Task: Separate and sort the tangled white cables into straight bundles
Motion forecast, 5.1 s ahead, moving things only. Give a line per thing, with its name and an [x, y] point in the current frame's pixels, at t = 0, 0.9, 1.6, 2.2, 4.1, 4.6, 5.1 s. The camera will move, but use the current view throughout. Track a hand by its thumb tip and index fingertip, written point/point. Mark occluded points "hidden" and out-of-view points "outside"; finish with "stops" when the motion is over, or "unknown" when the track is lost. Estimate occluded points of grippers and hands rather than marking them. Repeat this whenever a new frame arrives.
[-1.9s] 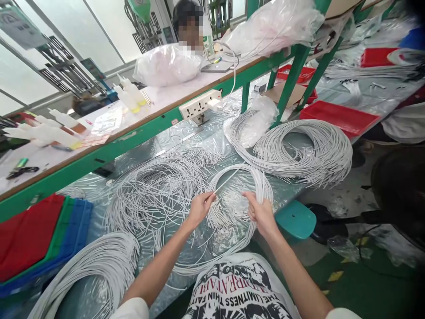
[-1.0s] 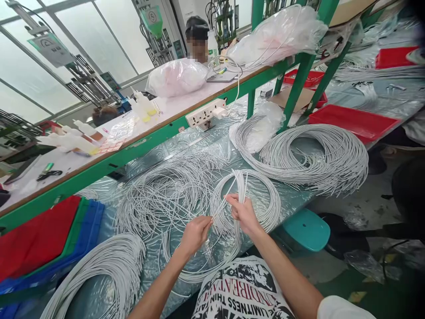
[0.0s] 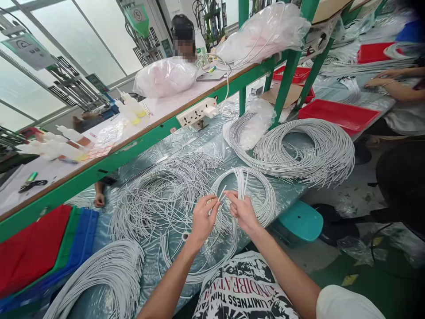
bundle of white cables: [239, 222] [225, 203] [223, 208] [227, 200] [276, 221] [286, 233] [303, 253]
left hand: [218, 204]/[222, 199] [218, 196]/[221, 196] [217, 199]/[218, 201] [241, 234]/[243, 221] [180, 278]/[172, 292] unknown
right hand: [227, 191]/[225, 193] [219, 204]/[218, 209] [212, 211]/[213, 215] [219, 200]/[220, 208] unknown

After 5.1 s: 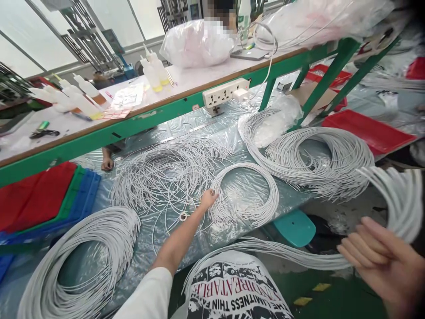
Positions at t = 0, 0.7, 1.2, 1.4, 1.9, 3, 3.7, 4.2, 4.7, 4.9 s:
bundle of white cables: [312, 259] [256, 192] [266, 194] [255, 195] [263, 188] [251, 197] [251, 198] [241, 201] [240, 202] [248, 197]
single white cable: hidden [231, 209] [218, 204] [225, 200] [238, 214] [234, 191] [234, 186] hidden hidden hidden
left hand: [218, 193]/[216, 194] [221, 222]/[223, 228] [212, 218]/[213, 226] [217, 216]/[220, 221] [221, 231]/[222, 239] [231, 182]/[238, 186] [238, 191]/[245, 196] [226, 184]/[230, 193] [228, 189]/[232, 194] [250, 231]/[251, 213]
right hand: [352, 217]/[378, 254] [242, 181]/[234, 187] [253, 178]/[246, 181] [243, 184]/[237, 190] [248, 177]/[241, 183] [237, 197]/[235, 203] [236, 197]/[241, 205] [228, 205]/[230, 218] [228, 204]/[236, 219] [235, 197]/[242, 212]

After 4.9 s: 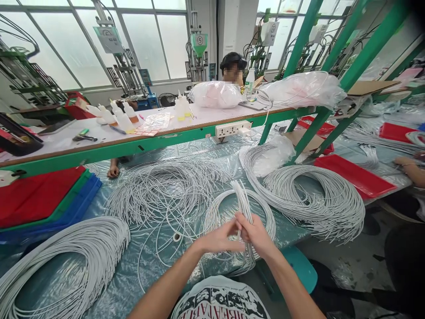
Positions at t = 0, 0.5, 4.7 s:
bundle of white cables: [247, 214] [254, 212] [338, 300]
left hand: [248, 246]/[249, 231] [262, 231]/[257, 239] [216, 226]/[221, 227]
right hand: [236, 212]/[241, 229] [244, 199]/[244, 211] [396, 259]/outside

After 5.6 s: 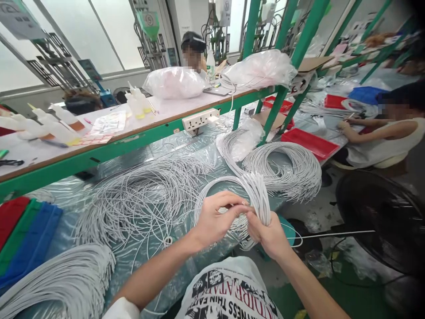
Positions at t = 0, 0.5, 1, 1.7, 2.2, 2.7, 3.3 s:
bundle of white cables: [263, 211] [256, 209] [244, 214] [237, 210] [265, 193] [265, 188] [260, 200]
single white cable: [312, 236] [327, 242] [324, 243] [319, 244] [323, 247] [324, 246] [325, 238]
left hand: [248, 207]/[250, 209] [241, 202]/[241, 194] [238, 199]/[236, 199] [220, 190]/[220, 184] [240, 213]/[236, 224] [244, 212]/[239, 224] [248, 208]/[245, 219]
right hand: [247, 211]/[249, 222] [239, 209]/[239, 218] [231, 216]/[229, 219] [228, 210]/[231, 225] [254, 184]/[251, 199] [254, 182]/[253, 196] [259, 174]/[258, 191]

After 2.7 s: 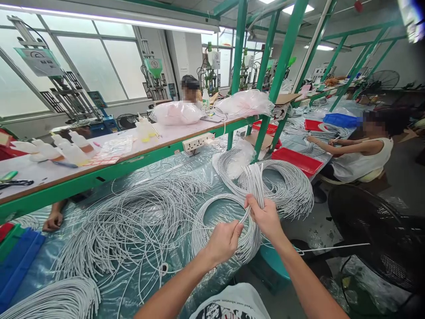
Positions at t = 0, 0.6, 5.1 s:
bundle of white cables: [257, 199] [254, 211] hidden
left hand: [241, 224]/[237, 238] [245, 220]/[243, 233] [183, 266]/[186, 269]
right hand: [248, 194]/[248, 208] [251, 186]/[251, 203] unknown

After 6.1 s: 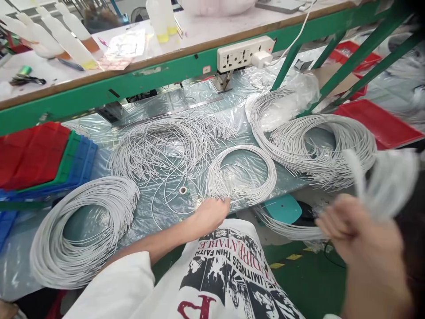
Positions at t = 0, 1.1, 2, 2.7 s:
bundle of white cables: [319, 230] [282, 191] [287, 185] [270, 189]
single white cable: hidden [255, 206] [272, 217] [256, 222]
left hand: [219, 209]/[223, 209] [248, 185]/[242, 189] [265, 178]/[261, 165] [269, 171]/[255, 180]
right hand: [321, 195]/[326, 216] [264, 194]/[256, 206] [265, 188]/[258, 200] [253, 193]/[253, 211]

